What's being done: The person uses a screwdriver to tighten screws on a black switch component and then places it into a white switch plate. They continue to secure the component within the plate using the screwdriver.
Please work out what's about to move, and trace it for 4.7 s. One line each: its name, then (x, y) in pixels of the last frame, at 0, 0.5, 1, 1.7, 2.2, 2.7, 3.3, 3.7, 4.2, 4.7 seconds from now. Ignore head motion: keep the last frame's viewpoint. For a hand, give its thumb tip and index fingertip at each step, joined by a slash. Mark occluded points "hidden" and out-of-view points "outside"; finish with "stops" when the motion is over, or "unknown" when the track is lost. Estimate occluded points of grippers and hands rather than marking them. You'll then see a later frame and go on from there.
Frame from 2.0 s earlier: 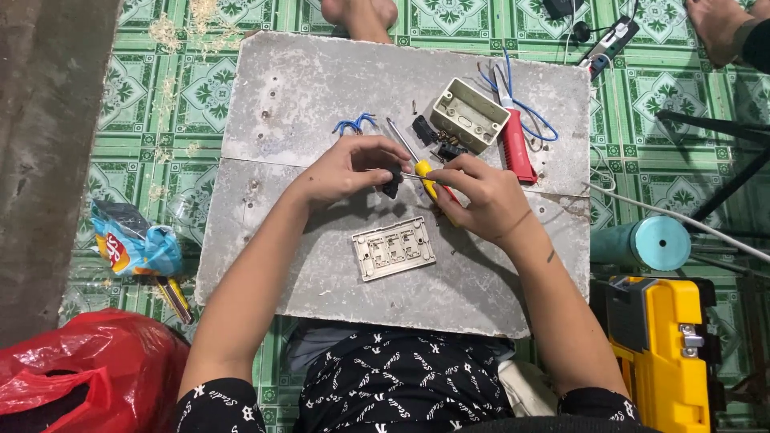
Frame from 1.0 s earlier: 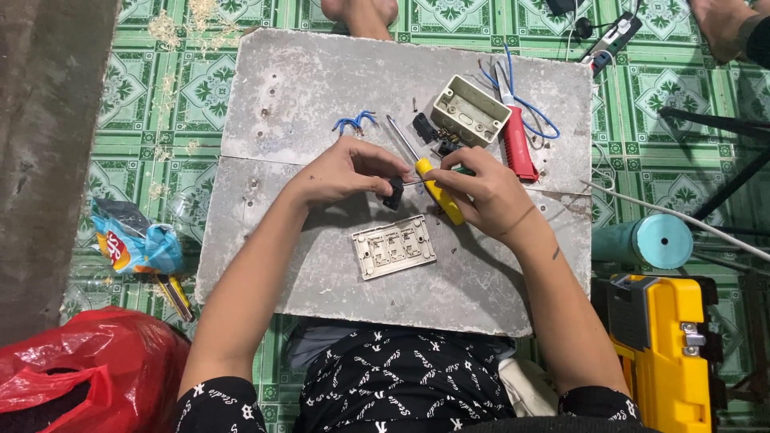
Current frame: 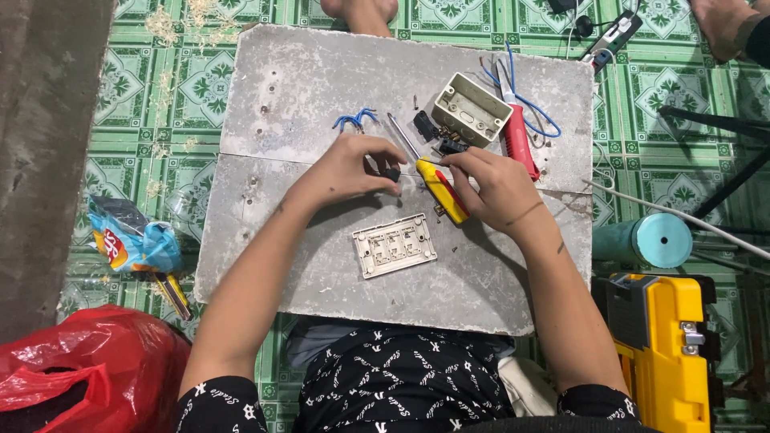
black switch component: (390, 172) (387, 161) (392, 170) (393, 171) (389, 166) (389, 168) (401, 182) (401, 184) (406, 186) (407, 187)
small brass terminal: hidden (422, 202) (422, 202) hidden hidden (430, 183) (438, 189) (432, 181) stops
left hand: (401, 194)/(408, 160) (400, 179)/(404, 152) (395, 163)/(403, 141) (398, 158)/(402, 140) (394, 149)/(399, 135) (395, 146)/(399, 137) (405, 162)/(413, 157) (405, 166)/(417, 162) (404, 197)/(425, 164) (400, 202)/(420, 174)
right hand: (453, 169)/(443, 164) (453, 173)/(444, 164) (463, 183)/(461, 169) (424, 203)/(427, 186) (423, 201)/(419, 188) (430, 186)/(422, 174) (438, 190)/(439, 177) (436, 187)/(438, 176) (438, 181)/(438, 167) (440, 181)/(435, 165)

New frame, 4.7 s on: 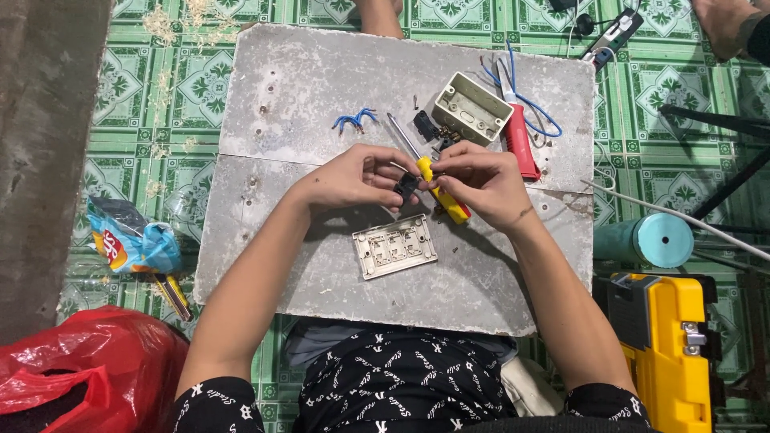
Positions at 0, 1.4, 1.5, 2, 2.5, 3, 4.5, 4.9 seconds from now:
black switch component: (407, 186) (404, 200) (404, 201) (406, 205) (395, 185) (388, 170) (392, 163) (391, 163)
small brass terminal: (431, 183) (422, 189) (421, 189) (412, 194) hidden hidden hidden hidden
left hand: (399, 201)/(420, 173) (399, 194)/(425, 193) (401, 195)/(426, 194) (404, 195)/(422, 202) (397, 182)/(418, 175) (393, 158)/(412, 160) (394, 156)/(412, 152) (395, 156)/(410, 150)
right hand: (440, 180)/(434, 164) (428, 193)/(430, 186) (427, 194)/(427, 187) (421, 200)/(416, 199) (435, 177)/(417, 175) (436, 202)/(433, 170) (454, 256)/(450, 247) (459, 249)/(455, 244)

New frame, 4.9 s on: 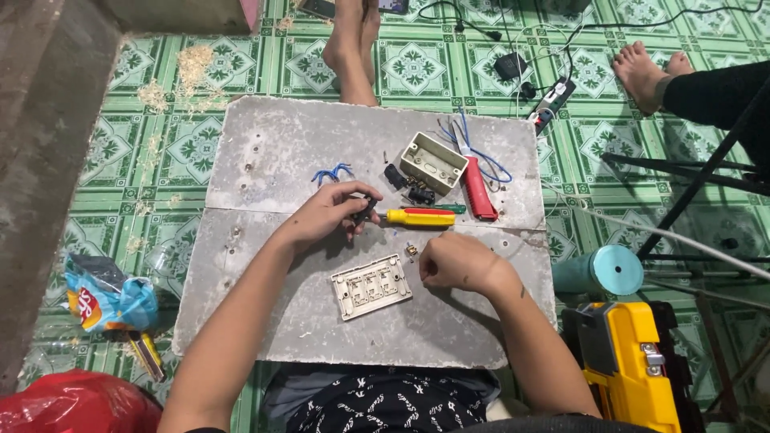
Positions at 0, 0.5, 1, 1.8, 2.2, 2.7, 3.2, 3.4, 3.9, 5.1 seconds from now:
black switch component: (362, 209) (365, 214) (373, 219) (384, 236) (384, 239) (384, 240) (384, 241) (384, 243) (383, 240) (381, 234)
left hand: (365, 203)/(379, 198) (369, 205)/(385, 201) (371, 211)/(388, 202) (379, 229)/(395, 220) (381, 234)/(396, 226) (381, 237)/(395, 228) (377, 237)/(391, 227) (378, 238)/(393, 228) (380, 233)/(394, 224) (378, 234)/(393, 221)
right hand: (429, 285)/(426, 281) (418, 268)/(410, 264) (410, 226)/(397, 227) (397, 226)/(391, 230) (395, 237)/(391, 234) (396, 242)/(391, 236) (397, 244)/(392, 239) (396, 245)/(390, 241) (402, 231)/(398, 232) (449, 215)/(446, 207)

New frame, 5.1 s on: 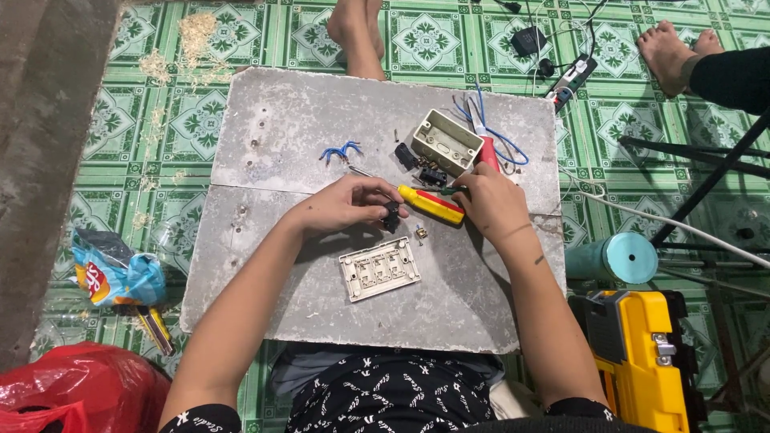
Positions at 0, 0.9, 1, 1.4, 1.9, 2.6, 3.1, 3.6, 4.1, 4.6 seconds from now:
green-handled screwdriver: (450, 190) (446, 193) (440, 201) (436, 206) (436, 204) (434, 200) (433, 203) (436, 200) stops
left hand: (388, 215)/(404, 202) (385, 202)/(402, 187) stops
right hand: (460, 198)/(458, 189) (439, 196)/(444, 186) (430, 202)/(432, 192) (430, 207)/(433, 200) (430, 205)/(434, 197) (430, 201)/(436, 193) (425, 201)/(437, 197) (428, 197)/(456, 203) (422, 193)/(434, 183) (427, 207)/(429, 195)

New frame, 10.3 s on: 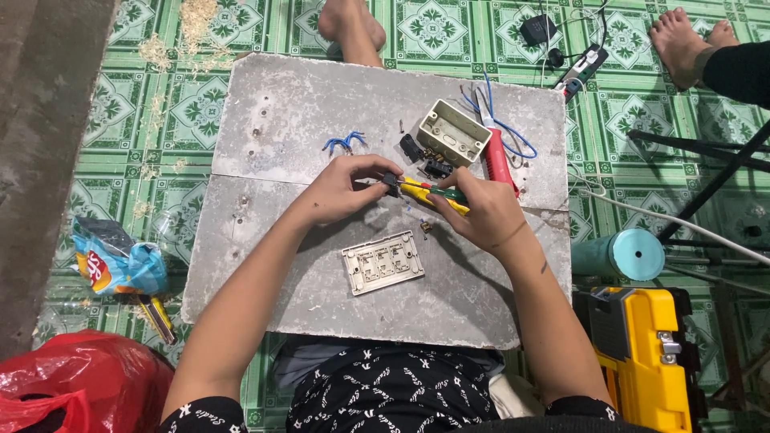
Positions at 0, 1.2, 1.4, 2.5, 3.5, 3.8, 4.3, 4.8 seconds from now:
black switch component: (391, 184) (391, 184) (393, 185) (409, 197) (413, 213) (395, 237) (375, 254) (375, 255)
left hand: (385, 187)/(402, 169) (386, 187)/(402, 170) (386, 187)/(403, 170) (408, 208)/(417, 192) (368, 306)/(361, 241) (367, 290)/(358, 234) stops
right hand: (435, 203)/(444, 188) (434, 201)/(445, 188) (430, 205)/(441, 178) (423, 194)/(424, 179) (416, 233)/(411, 190) (394, 258)/(387, 216) (374, 273)/(365, 240) (372, 272)/(364, 241)

